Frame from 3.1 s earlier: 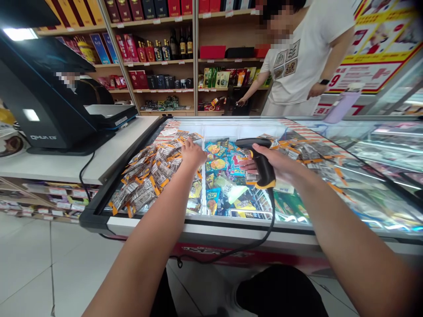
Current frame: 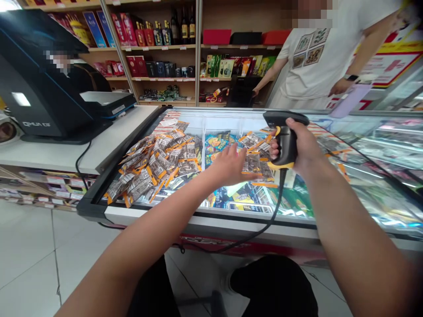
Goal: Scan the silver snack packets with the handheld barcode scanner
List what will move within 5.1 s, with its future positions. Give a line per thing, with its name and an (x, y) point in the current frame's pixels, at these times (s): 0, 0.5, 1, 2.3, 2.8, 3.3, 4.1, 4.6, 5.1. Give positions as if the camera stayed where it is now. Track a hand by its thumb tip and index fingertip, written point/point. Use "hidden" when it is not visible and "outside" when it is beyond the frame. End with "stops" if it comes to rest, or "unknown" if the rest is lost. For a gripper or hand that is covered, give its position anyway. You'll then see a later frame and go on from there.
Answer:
black and yellow barcode scanner: (286, 137) (271, 147) (273, 147) (269, 164) (272, 162) (273, 147) (270, 150) (260, 159) (269, 157)
silver snack packet: hidden (194, 144) (228, 154) (221, 156) (227, 151) (244, 159) stops
silver snack packet: hidden hidden hidden hidden hidden hidden (206, 162) (222, 150) (224, 150)
left hand: (259, 177)/(247, 149) (202, 161)/(200, 155) (232, 164)/(226, 150) (225, 166)/(214, 151) (227, 161)/(218, 143) (247, 173)/(235, 149) (215, 156)/(207, 145) (214, 148)/(215, 136) (218, 151)/(222, 138)
right hand: (284, 122)/(273, 134) (263, 129)/(259, 146) (265, 127)/(260, 144) (249, 152)/(257, 166) (254, 146)/(260, 162) (267, 129)/(260, 142) (261, 132)/(257, 148) (247, 144)/(247, 158) (254, 139)/(255, 156)

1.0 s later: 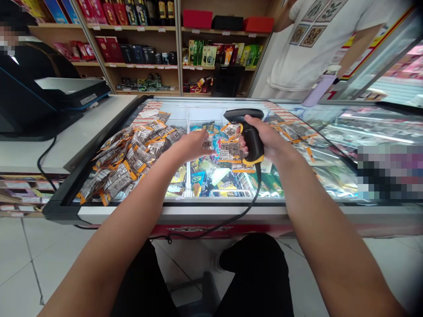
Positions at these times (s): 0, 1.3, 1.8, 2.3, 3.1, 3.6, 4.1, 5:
black and yellow barcode scanner: (250, 134) (247, 151) (249, 148) (250, 134) (247, 137) (239, 146) (246, 144) (249, 136)
silver snack packet: (208, 143) (202, 145) (207, 140) (224, 147) (221, 149) (221, 149) (221, 149) hidden
silver snack packet: hidden hidden hidden hidden (188, 152) (203, 139) (204, 139) (215, 150)
left hand: (214, 153)/(208, 140) (207, 156)/(197, 141) (209, 150)/(200, 133) (228, 161)/(217, 138) (198, 146)/(189, 135) (196, 138)/(197, 126) (201, 141)/(204, 128) (194, 142)/(188, 131)
right hand: (243, 114)/(239, 132) (229, 140)/(236, 153) (233, 134)/(239, 149) (245, 117)/(238, 129) (239, 119)/(236, 136) (226, 132)/(227, 147) (232, 126)/(234, 143) (242, 119)/(238, 135)

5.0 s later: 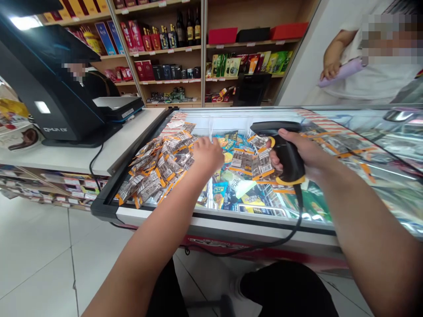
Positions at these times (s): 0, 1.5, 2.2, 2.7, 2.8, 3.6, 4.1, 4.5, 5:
black and yellow barcode scanner: (284, 150) (279, 161) (281, 162) (286, 154) (288, 151) (298, 136) (298, 135) (295, 139) (285, 159)
silver snack packet: (204, 148) (225, 142) (225, 146) (228, 156) (230, 157) (253, 161) (246, 163) stops
silver snack packet: hidden hidden hidden hidden hidden hidden (193, 146) (223, 136) (220, 140)
left hand: (219, 153)/(213, 141) (228, 134)/(216, 134) (225, 136)/(216, 136) (232, 149)/(219, 139) (232, 161)/(222, 141) (268, 177)/(242, 144) (219, 145)/(200, 146) (213, 134)/(221, 132) (211, 142)/(212, 142)
right hand: (275, 131)/(271, 147) (264, 148)/(265, 164) (265, 149)/(268, 166) (270, 134)/(270, 153) (273, 129)/(274, 149) (295, 120)/(287, 131) (299, 124)/(288, 128) (290, 125)/(284, 133) (268, 149)/(274, 159)

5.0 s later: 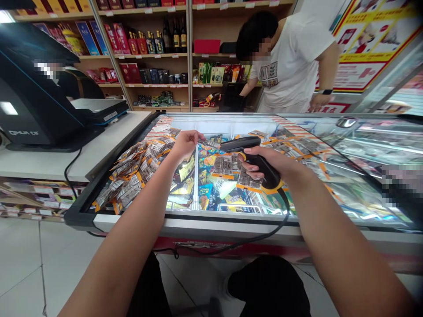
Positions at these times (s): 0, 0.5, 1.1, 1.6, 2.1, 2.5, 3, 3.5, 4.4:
black and yellow barcode scanner: (256, 160) (258, 159) (257, 160) (260, 152) (260, 151) (262, 151) (260, 151) (259, 152) (254, 158)
silver snack packet: (200, 144) (206, 154) (214, 160) (209, 159) (201, 177) (223, 167) (226, 169) stops
silver snack packet: hidden hidden hidden hidden hidden hidden hidden (174, 138) (200, 141)
left hand: (194, 145)/(194, 145) (199, 148)/(202, 151) (210, 152)/(210, 149) (202, 146)/(200, 143) (209, 177)/(207, 157) (229, 185)/(226, 154) (207, 149)/(188, 134) (195, 145)/(186, 138) (197, 131)/(205, 130)
right hand: (241, 151)/(247, 161) (243, 150)/(249, 159) (244, 152)/(246, 162) (249, 143)/(255, 152) (250, 140)/(250, 148) (251, 138)/(254, 146) (250, 139)/(248, 148) (249, 140)/(248, 149) (241, 150)/(243, 158)

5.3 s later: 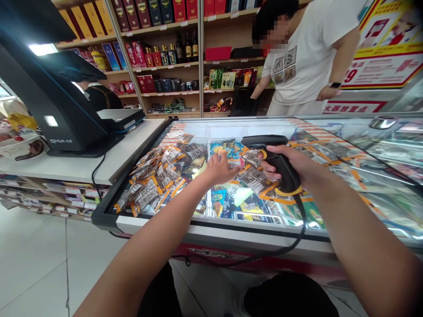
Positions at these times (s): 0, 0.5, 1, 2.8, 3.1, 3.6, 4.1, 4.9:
black and yellow barcode scanner: (278, 161) (280, 157) (278, 158) (283, 154) (282, 155) (281, 157) (278, 158) (275, 164)
silver snack packet: hidden hidden (187, 144) (235, 167) (230, 165) (223, 162) (223, 162) hidden
silver snack packet: hidden hidden hidden hidden hidden (172, 150) (196, 142) (218, 149)
left hand: (244, 166)/(226, 153) (212, 145)/(196, 145) (206, 147)/(197, 145) (232, 152)/(220, 149) (234, 157)/(220, 153) (183, 155)/(182, 148) (202, 144)/(197, 138) (218, 141)/(216, 138)
right hand: (262, 148)/(271, 161) (268, 145)/(270, 156) (266, 146)/(266, 154) (271, 143)/(268, 151) (270, 143)/(267, 152) (268, 145)/(266, 152) (265, 146)/(266, 155) (259, 155)/(262, 164)

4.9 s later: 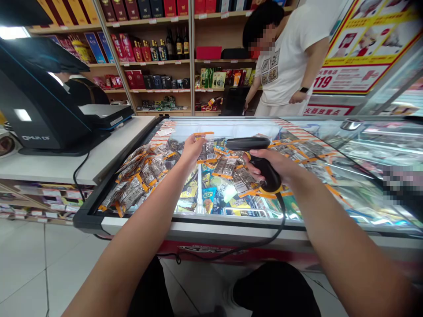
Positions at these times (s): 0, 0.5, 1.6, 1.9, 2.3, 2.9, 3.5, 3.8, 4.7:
black and yellow barcode scanner: (260, 161) (258, 166) (258, 160) (258, 160) (257, 161) (256, 164) (259, 159) (258, 159) (254, 169)
silver snack packet: (207, 147) (207, 145) (210, 159) (210, 159) (210, 159) (210, 159) hidden hidden hidden
silver snack packet: hidden hidden (160, 146) (171, 148) (173, 150) (196, 144) (215, 168) stops
silver snack packet: hidden hidden hidden hidden hidden hidden hidden (158, 158) (193, 152)
left hand: (208, 140)/(206, 136) (207, 135)/(205, 133) (179, 149)/(168, 144) (184, 155)/(187, 152) (189, 151)/(185, 140) (193, 142)/(192, 133) (201, 151)/(195, 144) (177, 162)/(176, 156) (198, 140)/(191, 141)
right hand: (246, 153)/(249, 162) (242, 157)/(247, 165) (244, 152)/(249, 164) (245, 152)/(247, 161) (244, 153)/(246, 162) (242, 156)/(247, 166) (246, 150)/(247, 159) (245, 151)/(247, 160) (240, 162)/(246, 170)

